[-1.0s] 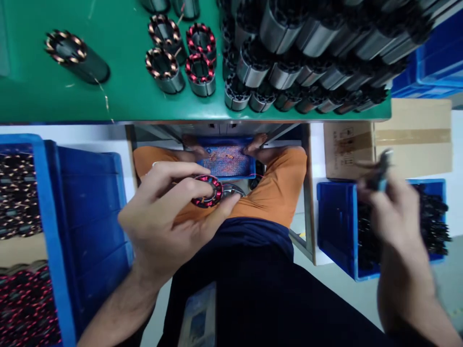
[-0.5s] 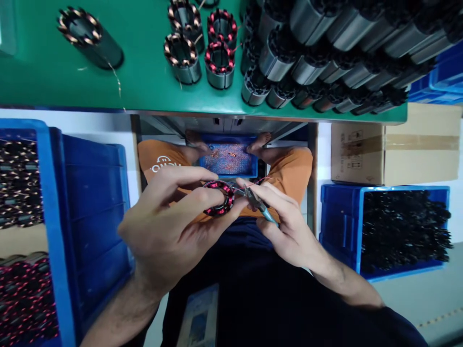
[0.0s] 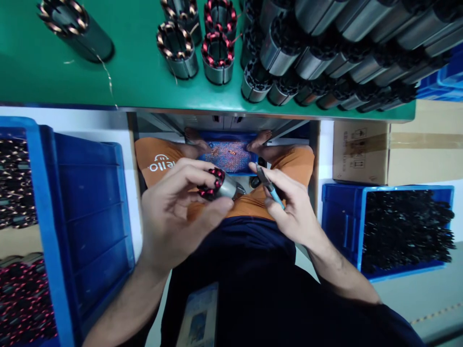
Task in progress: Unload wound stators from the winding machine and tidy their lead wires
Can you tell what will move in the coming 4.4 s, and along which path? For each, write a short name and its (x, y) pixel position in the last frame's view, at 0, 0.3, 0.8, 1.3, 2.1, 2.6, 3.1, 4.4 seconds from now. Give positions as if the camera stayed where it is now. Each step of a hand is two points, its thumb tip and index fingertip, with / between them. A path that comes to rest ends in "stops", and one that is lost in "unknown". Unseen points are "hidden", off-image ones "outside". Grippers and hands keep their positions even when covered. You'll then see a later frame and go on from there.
blue-handled cutting pliers: (269, 187) (263, 190) (269, 190) (259, 186) (242, 198) (227, 197) (254, 204) (240, 187)
red-wound stator: (228, 183) (235, 171) (249, 172) (63, 246) (50, 285) hidden hidden hidden
copper-wound stator: (78, 31) (78, 31) (78, 31) (78, 31) (78, 31) (78, 31) (120, 119) (205, 174)
right hand: (265, 202)/(249, 166) (259, 196)/(251, 164) (257, 194)/(260, 161) (258, 198)/(255, 173) (243, 206)/(238, 188) (230, 204)/(221, 186) (252, 204)/(236, 185) (246, 201)/(232, 166)

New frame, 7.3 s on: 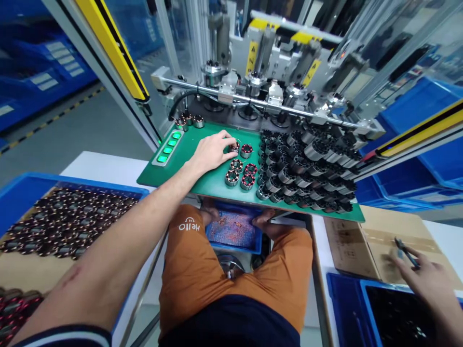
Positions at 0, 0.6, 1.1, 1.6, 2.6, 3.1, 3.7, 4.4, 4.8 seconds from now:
copper-wound stator: (234, 147) (266, 240) (263, 238) (265, 234) (258, 248) (254, 254) (249, 246) (246, 254) (246, 263)
left hand: (236, 152)/(233, 148) (265, 258)/(262, 215) (243, 251)/(254, 249) (252, 246)/(250, 234) (257, 279)/(247, 228) (258, 264)/(259, 233) (255, 249)/(251, 235) (260, 255)/(254, 244) (259, 262)/(257, 250)

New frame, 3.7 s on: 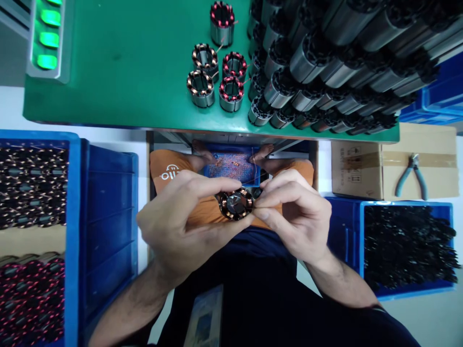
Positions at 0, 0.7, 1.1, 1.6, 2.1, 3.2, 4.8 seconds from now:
copper-wound stator: (236, 202) (233, 211) (236, 223) (252, 224) (257, 213) (254, 218) (118, 62)
left hand: (248, 202)/(238, 185) (255, 207)/(245, 197) (254, 217)/(250, 203) (259, 227)/(259, 208) (254, 221)/(274, 221) (251, 221)/(267, 225) (225, 36)/(213, 25)
right hand: (250, 214)/(256, 207) (243, 209)/(246, 196) (249, 223)/(252, 214) (267, 219)/(271, 219) (275, 230)/(272, 232) (279, 234)/(279, 232) (264, 278)/(257, 251)

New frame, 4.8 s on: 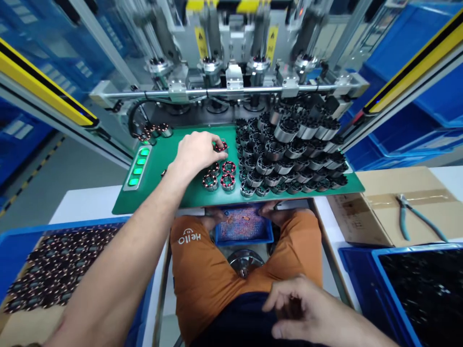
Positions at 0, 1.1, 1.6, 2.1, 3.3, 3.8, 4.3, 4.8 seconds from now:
red-wound stator: (220, 147) (261, 240) (264, 243) (269, 247) (256, 261) (245, 259) (247, 258) (253, 263)
right hand: outside/(266, 317) (264, 250)/(257, 222) (268, 255)/(262, 226) (273, 257)/(265, 230) (259, 271)/(254, 239) (258, 271)/(260, 256) (257, 260)/(261, 257) (258, 260)/(258, 251)

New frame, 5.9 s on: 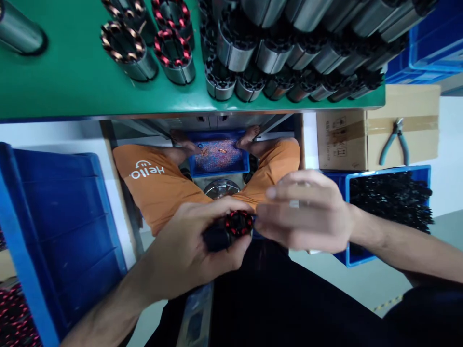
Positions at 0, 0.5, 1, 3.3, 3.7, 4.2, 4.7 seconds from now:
blue-handled cutting pliers: (396, 141) (396, 141) (396, 141) (417, 164) (255, 230) (243, 216) (250, 190)
red-wound stator: (235, 226) (237, 209) (248, 208) (198, 240) (201, 235) (193, 219) hidden
left hand: (249, 227)/(254, 211) (242, 224)/(251, 206) (240, 220)/(259, 215) (219, 238)/(208, 249) (226, 237)/(212, 246) (213, 222)/(196, 222) unknown
right hand: (265, 237)/(264, 226) (257, 230)/(269, 229) (263, 224)/(265, 221) (394, 179)/(387, 169) (256, 244)/(232, 218) (245, 228)/(212, 205) (239, 205)/(225, 179)

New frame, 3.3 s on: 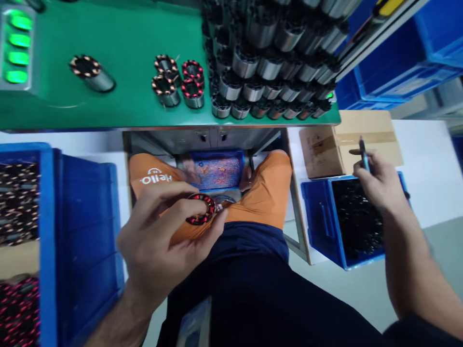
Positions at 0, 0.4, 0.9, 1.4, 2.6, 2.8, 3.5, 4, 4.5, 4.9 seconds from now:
blue-handled cutting pliers: (365, 158) (245, 212) (233, 201) (240, 184) (233, 192) (233, 191) (224, 189) (227, 197) (213, 190) (224, 192)
copper-wound stator: (92, 73) (92, 73) (92, 73) (92, 73) (92, 73) (92, 73) (92, 73) (96, 81) (165, 180) (188, 191)
red-wound stator: (200, 209) (203, 208) (197, 199) hidden (204, 175) (206, 175) (124, 106) (126, 96) stops
left hand: (216, 209)/(208, 209) (222, 210)/(211, 209) (212, 202)/(200, 196) unknown
right hand: (349, 169)/(341, 161) (247, 225)/(226, 196) (238, 214)/(211, 188) (233, 196)/(222, 176) (227, 196)/(217, 165) (225, 196)/(219, 164) (226, 198)/(216, 175) (227, 205)/(216, 188) (214, 198)/(193, 168) (228, 206)/(204, 172)

